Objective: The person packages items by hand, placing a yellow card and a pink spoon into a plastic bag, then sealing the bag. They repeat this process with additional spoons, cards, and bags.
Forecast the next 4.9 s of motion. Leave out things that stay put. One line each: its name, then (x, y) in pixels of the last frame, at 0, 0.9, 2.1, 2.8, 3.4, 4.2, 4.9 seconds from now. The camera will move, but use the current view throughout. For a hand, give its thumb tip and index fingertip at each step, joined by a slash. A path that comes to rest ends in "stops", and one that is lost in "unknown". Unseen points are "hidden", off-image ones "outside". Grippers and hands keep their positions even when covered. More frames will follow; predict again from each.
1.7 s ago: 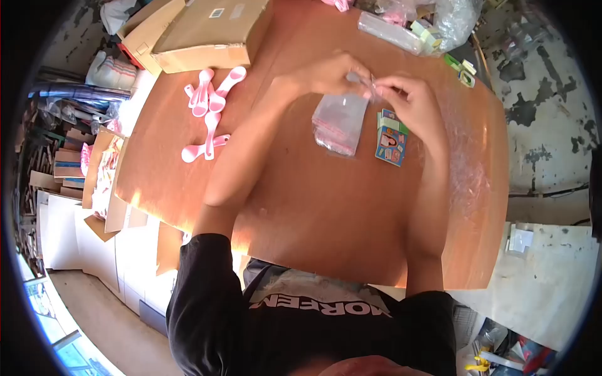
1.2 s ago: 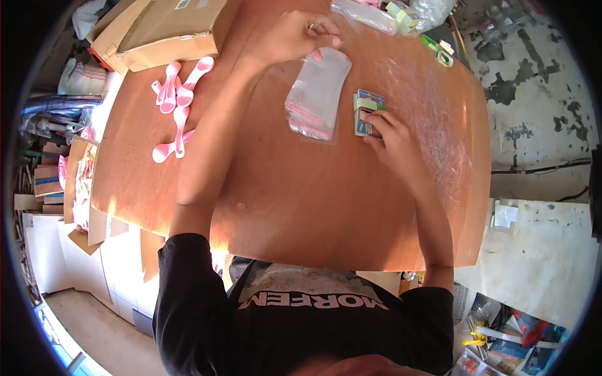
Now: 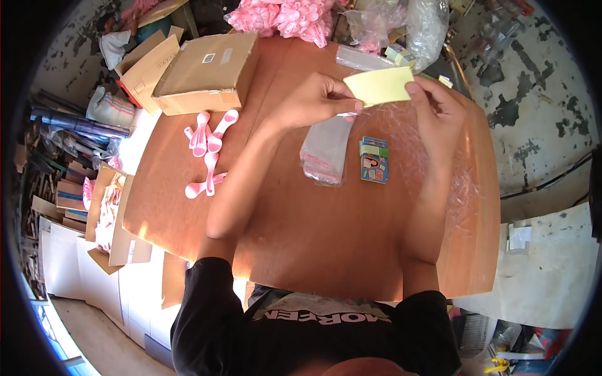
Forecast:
clear plastic bag: (350, 107) (350, 136) (311, 99) (344, 109) (374, 127) (381, 129) (377, 148)
yellow-backed card: (379, 86) (346, 142) (297, 114) (332, 123) (364, 138) (377, 141) (359, 159)
pink plastic spoon: (211, 172) (211, 172) (209, 176) (445, 86) (399, 98) (387, 132) (375, 155)
left hand: (362, 107)/(362, 107) (377, 122)/(382, 107) (328, 79)/(328, 45) (361, 111)/(366, 83) (383, 107)/(386, 105) (384, 106)/(389, 102) (378, 133)/(395, 126)
right hand: (414, 84)/(415, 77) (375, 134)/(369, 123) (216, 186)/(207, 178) (459, 90)/(489, 83) (411, 89)/(425, 72) (399, 109)/(397, 97) (404, 121)/(404, 117)

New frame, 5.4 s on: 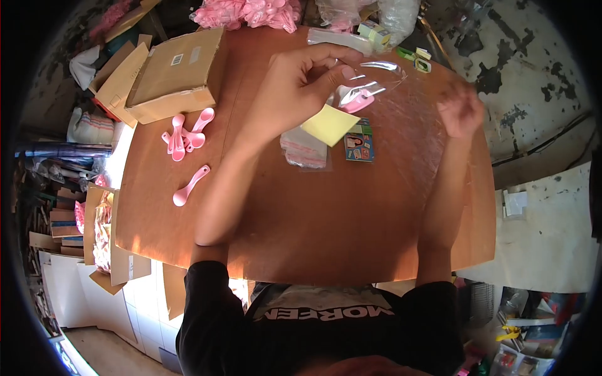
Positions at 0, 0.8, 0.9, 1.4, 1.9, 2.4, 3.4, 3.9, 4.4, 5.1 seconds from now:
clear plastic bag: (353, 99) (352, 108) (359, 102) (359, 100) (362, 104) (345, 115) (333, 111) (310, 146) (194, 292) hidden
yellow-backed card: (330, 124) (346, 119) (359, 114) (353, 115) (359, 115) (342, 126) (330, 120) (307, 159) (195, 293) hidden
pink plastic spoon: (355, 103) (363, 107) (372, 104) (369, 89) (378, 87) (369, 91) (361, 90) (339, 118) hidden hidden
left hand: (344, 74)/(351, 59) (361, 91)/(357, 47) (361, 118)/(369, 69) (364, 101)/(361, 59) (350, 68)/(352, 62) (333, 69)/(342, 58) (324, 72)/(326, 57) (297, 145)/(300, 88) (182, 291)/(161, 287) (327, 76)/(333, 58)
right hand: (474, 101)/(471, 94) (372, 83)/(371, 77) (374, 81)/(375, 75) (380, 86)/(378, 73) (390, 77)/(386, 69) (386, 89)/(379, 78) (365, 111)/(370, 87) (353, 138)/(369, 78) (368, 139)/(356, 106) (310, 138)/(308, 135)

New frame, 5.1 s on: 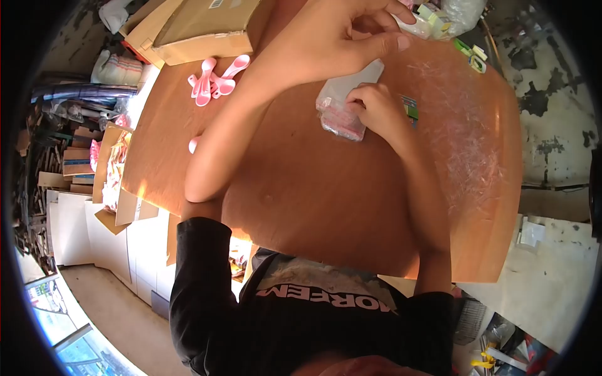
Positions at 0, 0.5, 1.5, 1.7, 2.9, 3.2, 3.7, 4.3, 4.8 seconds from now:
clear plastic bag: (346, 105) (384, 72) (381, 49) (379, 53) (384, 81) (406, 56) (371, 5) (351, 13) (400, 60)
yellow-backed card: (409, 111) (409, 111) (451, 29) (427, 39) (367, 89) (393, 67) (376, 24) (346, 34) (369, 73)
pink plastic spoon: (194, 145) (194, 145) (194, 145) (194, 145) (194, 145) (194, 145) (192, 138) (424, 20) (463, 44)
left hand: (398, 39)/(408, 22) (370, 65)/(388, 52) (377, 41)/(386, 23) (379, 42)/(388, 27) (400, 72)/(418, 53) (393, 71)/(410, 36) (369, 23)/outside (366, 17)/outside (403, 80)/(414, 48)
right hand: (353, 106)/(352, 102) (408, 68)/(405, 61) (491, 44)/(494, 41) (470, 43)/(474, 38) (398, 94)/(395, 83) (423, 61)/(414, 52) (228, 127)/(214, 109) (468, 34)/(474, 27) (477, 50)/(492, 39)

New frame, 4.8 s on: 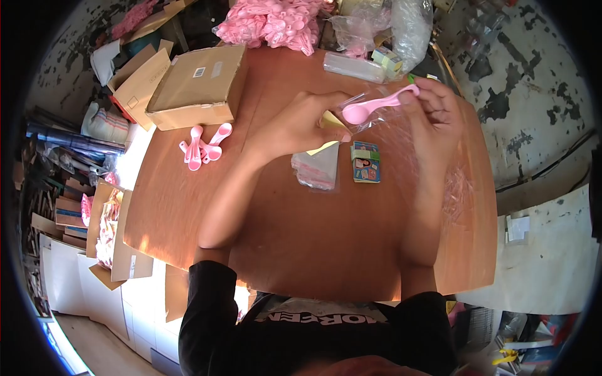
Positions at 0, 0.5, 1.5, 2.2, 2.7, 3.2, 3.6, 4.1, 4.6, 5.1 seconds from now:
clear plastic bag: (346, 120) (347, 122) (338, 154) (354, 137) (331, 126) (333, 136) (348, 115) (359, 137) (360, 129) (356, 138)
yellow-backed card: (326, 133) (343, 130) (325, 165) (343, 159) (320, 143) (321, 151) (339, 132) (355, 149) (356, 141) (353, 150)
pink plastic spoon: (378, 103) (359, 115) (348, 149) (353, 143) (334, 127) (338, 139) (355, 120) (363, 126) (368, 116) (367, 116)
left hand: (350, 136)/(355, 108) (362, 128)/(361, 84) (354, 134)/(361, 125) (345, 105)/(356, 98) (335, 102)/(341, 102) (342, 104)/(348, 105) (340, 87)/(345, 72) (366, 143)/(371, 113) (363, 113)/(367, 98) (351, 102)/(359, 93)
right hand: (402, 95)/(414, 80) (375, 105)/(374, 97) (370, 127)/(371, 123) (484, 143)/(477, 137) (425, 124)/(420, 114) (414, 128)/(418, 118) (380, 92)/(380, 89) (385, 100)/(385, 97) (383, 110)/(381, 103) (387, 110)/(384, 100)

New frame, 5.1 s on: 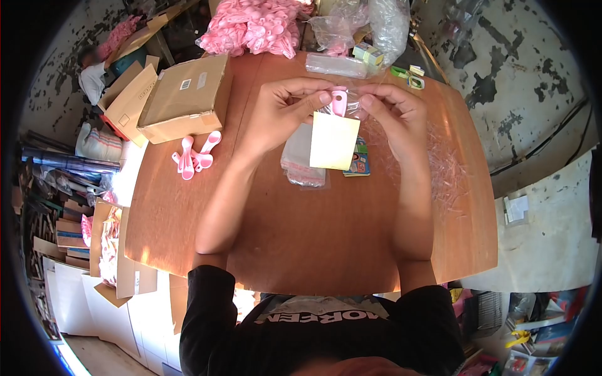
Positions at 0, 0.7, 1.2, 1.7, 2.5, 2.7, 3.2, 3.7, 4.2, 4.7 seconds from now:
clear plastic bag: (336, 130) (333, 135) (334, 136) (312, 145) hidden hidden hidden hidden hidden hidden
yellow-backed card: (334, 142) (331, 147) (332, 147) (310, 157) hidden hidden hidden hidden hidden hidden
pink plastic spoon: (339, 105) (336, 108) (335, 111) (314, 113) hidden hidden hidden hidden hidden hidden
clear plastic bag: hidden hidden hidden hidden hidden (301, 154) (303, 152) (307, 138) (301, 114) (282, 111)
left hand: (327, 96)/(334, 86) (316, 98)/(327, 92) (308, 100)/(320, 99) (300, 121)/(299, 97) (163, 279)/(143, 278) (249, 222)/(250, 210) (400, 271)/(398, 261) (302, 146)/(327, 110) (298, 93)/(302, 86) (286, 75)/(289, 61)
right hand: (362, 100)/(359, 90) (366, 108)/(358, 102) (365, 110)/(357, 104) (339, 138)/(341, 102) (312, 143)/(308, 135) (300, 163)/(301, 157) (305, 160)/(305, 157) (326, 135)/(322, 132) (344, 145)/(340, 135) (355, 176)/(355, 169)

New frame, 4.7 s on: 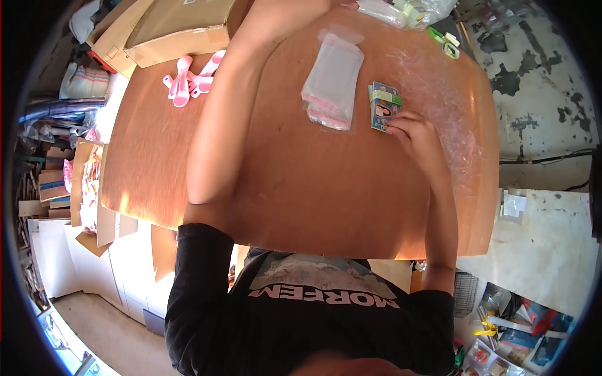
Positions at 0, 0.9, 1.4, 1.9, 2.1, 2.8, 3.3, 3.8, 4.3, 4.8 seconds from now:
clear plastic bag: (340, 30) (361, 25) (374, 40) (349, 42) (339, 42) (398, 33) (369, 49) (357, 65) (342, 4) (345, 3)
yellow-backed card: (384, 111) (443, 13) (423, 14) (412, 22) (410, 24) (388, 37) (361, 54) (342, 73) (346, 24) (348, 23)
left hand: outside (362, 23)/(374, 14) (371, 31)/(383, 25) (370, 25)/(378, 20) (379, 33)/(386, 29) (393, 34)/(392, 32) (392, 40)/(394, 29) (401, 52)/(409, 29) outside outside
right hand: (391, 129)/(392, 121) (484, 32)/(477, 24) (469, 28)/(462, 22) (457, 28)/(447, 25) (455, 27)/(445, 24) (432, 31)/(428, 25) (404, 55)/(398, 38) (387, 71)/(377, 58) (294, 44)/(290, 33) (210, 67)/(209, 69)

